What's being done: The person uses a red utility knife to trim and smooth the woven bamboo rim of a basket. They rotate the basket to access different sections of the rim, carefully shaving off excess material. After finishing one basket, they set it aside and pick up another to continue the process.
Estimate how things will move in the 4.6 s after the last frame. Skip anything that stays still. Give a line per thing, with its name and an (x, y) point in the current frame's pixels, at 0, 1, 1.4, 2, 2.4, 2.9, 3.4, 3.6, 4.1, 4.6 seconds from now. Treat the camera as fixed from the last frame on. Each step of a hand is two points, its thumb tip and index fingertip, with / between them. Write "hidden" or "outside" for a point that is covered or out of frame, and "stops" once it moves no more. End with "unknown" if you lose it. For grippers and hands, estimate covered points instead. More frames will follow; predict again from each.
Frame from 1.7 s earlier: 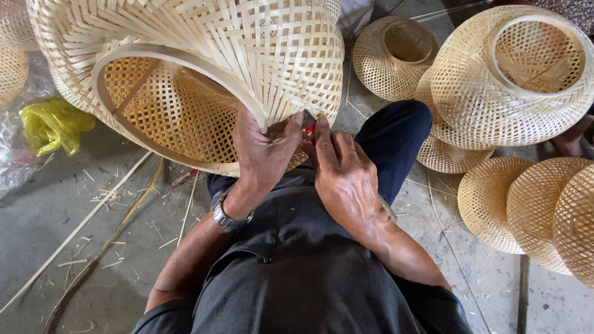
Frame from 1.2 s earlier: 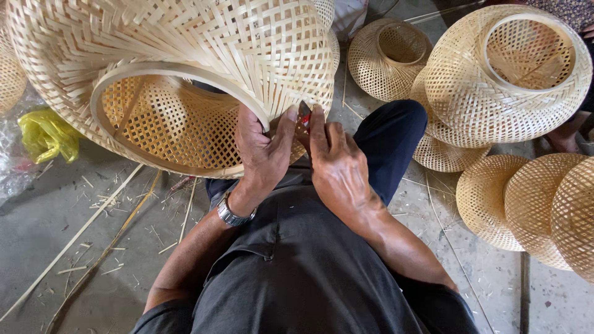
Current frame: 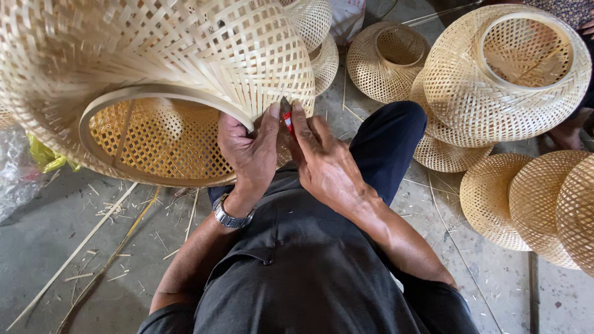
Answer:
large woven bamboo basket: (156, 79) (152, 83) (152, 82) (150, 83) (148, 81) (151, 81) (151, 83) (152, 83) (148, 85) (143, 85)
red utility knife: (288, 120) (285, 117) (285, 115) (283, 111) (287, 117) (286, 115) (289, 116) (288, 117) (282, 117) (324, 136)
left hand: (273, 107)/(258, 96) (271, 105)/(253, 93) (273, 105)/(258, 96) (270, 101)/(258, 93) (268, 102)/(253, 91) (273, 102)/(258, 93) (274, 104)/(260, 97) (276, 104)/(261, 95) (270, 106)/(257, 95) (264, 109)/(245, 99)
right hand: (298, 151)/(297, 104) (294, 149)/(295, 104) (299, 148)/(298, 101) (299, 144)/(291, 99) (300, 146)/(295, 103) (300, 144)/(296, 102) (301, 145)/(296, 104) (303, 145)/(297, 101) (300, 147)/(287, 101) (295, 132)/(297, 107)

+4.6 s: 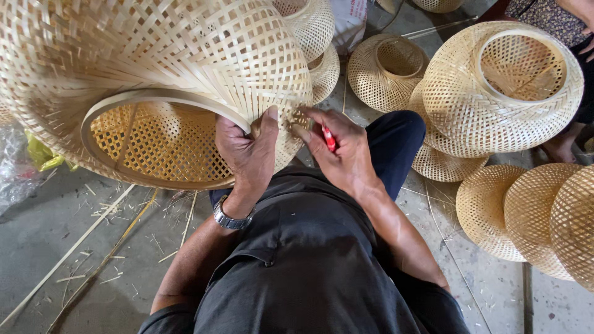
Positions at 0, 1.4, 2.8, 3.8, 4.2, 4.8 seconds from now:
large woven bamboo basket: (154, 83) (152, 84) (159, 84) (168, 82) (183, 83) (195, 92)
red utility knife: (329, 138) (332, 128) (343, 127) (342, 120) (339, 117) (347, 127)
left hand: (271, 110)/(252, 100) (266, 112)/(250, 103) (219, 58)/(219, 37) (255, 97)/(258, 85) (268, 115)/(270, 91) (200, 62)/(211, 39)
right hand: (300, 134)/(303, 109) (294, 125)/(298, 99) (310, 127)/(322, 96) (303, 131)/(336, 75) (299, 125)/(333, 76) (311, 130)/(327, 99)

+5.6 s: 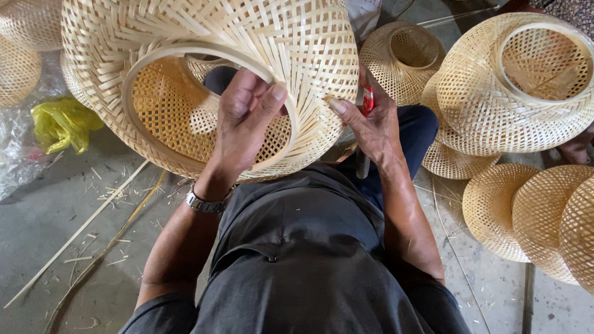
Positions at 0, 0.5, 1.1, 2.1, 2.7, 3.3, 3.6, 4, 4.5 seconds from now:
large woven bamboo basket: (210, 74) (210, 73) (213, 72) (218, 72) (206, 68) (211, 75) (234, 74) (240, 74) (236, 77)
red utility knife: (368, 104) (368, 104) (369, 103) (373, 85) (360, 114) (381, 121) (366, 122) (354, 128) (348, 129)
left hand: (279, 89)/(284, 81) (279, 93)/(285, 83) (280, 100)/(286, 89) (286, 103)/(291, 81) (302, 115)/(290, 72) (313, 117)/(300, 69) (326, 122)/(323, 74) (334, 127)/(334, 80) (332, 127)/(333, 84)
right hand: (331, 102)/(348, 60) (328, 104)/(347, 64) (326, 106)/(347, 69) (335, 81)/(351, 49) (337, 103)/(347, 78) (394, 111)/(375, 98) (359, 134)/(373, 107) (356, 142)/(364, 117) (360, 145)/(357, 120)

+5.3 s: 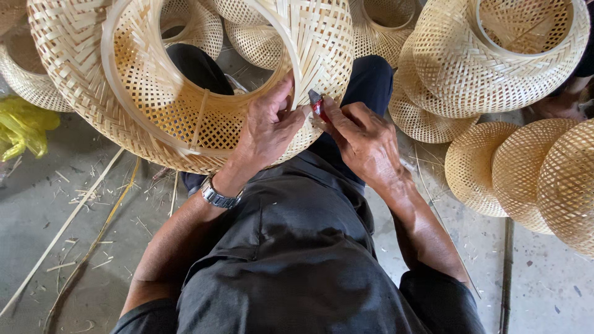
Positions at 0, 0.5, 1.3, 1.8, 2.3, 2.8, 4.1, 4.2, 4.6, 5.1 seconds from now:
large woven bamboo basket: (190, 56) (189, 57) (190, 55) (187, 51) (189, 51) (182, 54) (179, 35) (178, 38) (168, 33) (166, 35)
red utility knife: (319, 109) (319, 108) (324, 106) (329, 113) (383, 95) (355, 91) (354, 89) (353, 90) (348, 97) (352, 78)
left hand: (308, 108)/(303, 57) (299, 109)/(302, 62) (299, 109)/(299, 61) (299, 104)/(307, 81) (293, 91)/(286, 94) (293, 98)/(290, 98) (218, 23)/(233, 23) (221, 22)/(226, 38) (250, 74)/(270, 59) (244, 93)/(265, 94)
right hand: (325, 122)/(324, 101) (324, 128)/(321, 96) (334, 123)/(320, 101) (329, 124)/(316, 97) (359, 90)/(368, 87) (313, 108)/(341, 53) (314, 103)/(342, 46) (314, 106)/(336, 52) (306, 114)/(340, 47) (305, 103)/(348, 34)

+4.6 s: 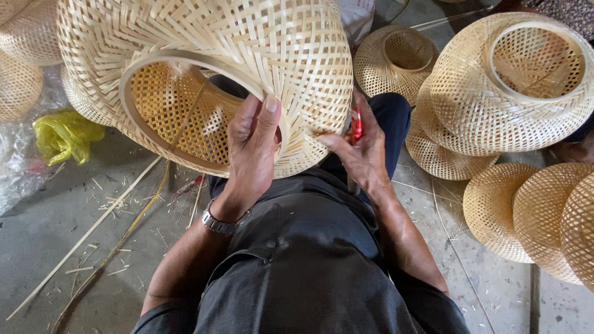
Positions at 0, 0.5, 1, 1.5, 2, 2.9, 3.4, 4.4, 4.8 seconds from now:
large woven bamboo basket: (206, 70) (204, 70) (207, 70) (210, 75) (216, 78) (228, 73) (233, 72) (251, 76) (249, 68)
red utility knife: (355, 124) (359, 108) (373, 102) (359, 66) (362, 68) (378, 89) (380, 95) (397, 83) (391, 100)
left hand: (270, 103)/(288, 91) (264, 118)/(282, 120) (266, 122)/(279, 137) (274, 131)/(287, 141) (280, 131)/(289, 120) (262, 95)/(274, 90) (275, 106)/(281, 106) (246, 109)/(260, 98) (215, 57)/(229, 50)
right hand: (317, 138)/(349, 82) (317, 129)/(356, 72) (335, 124)/(369, 66) (311, 97)/(348, 32) (316, 100)/(343, 45) (335, 110)/(350, 65) (344, 115)/(363, 82) (354, 108)/(372, 58) (351, 121)/(364, 82)

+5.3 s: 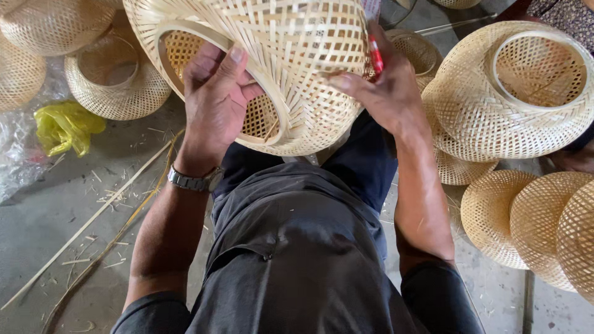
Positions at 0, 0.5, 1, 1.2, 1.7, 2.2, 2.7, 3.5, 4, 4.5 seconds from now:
large woven bamboo basket: (246, 54) (245, 53) (242, 46) (243, 41) (225, 50) (191, 41) (181, 40) (171, 39) (165, 44) (210, 50)
red utility knife: (376, 58) (368, 35) (361, 22) (358, 9) (346, 52) (334, 97) (332, 96) (329, 101) (316, 104) (358, 123)
left hand: (235, 52)/(252, 42) (230, 43)/(240, 34) (216, 23)/(230, 10) (234, 35)/(244, 26) (236, 38)/(240, 41) (244, 40)/(239, 15) (247, 43)/(241, 22) (249, 50)/(242, 30) (250, 57)/(243, 37) (234, 51)/(233, 19)
right hand: (332, 81)/(351, 25) (320, 64)/(345, 22) (315, 49)/(331, 13) (309, 29)/outside (384, 45)/(369, 28) (326, 113)/(340, 57) (322, 111)/(338, 46) (324, 118)/(339, 58) (314, 117)/(307, 78) (364, 94)/(345, 94)

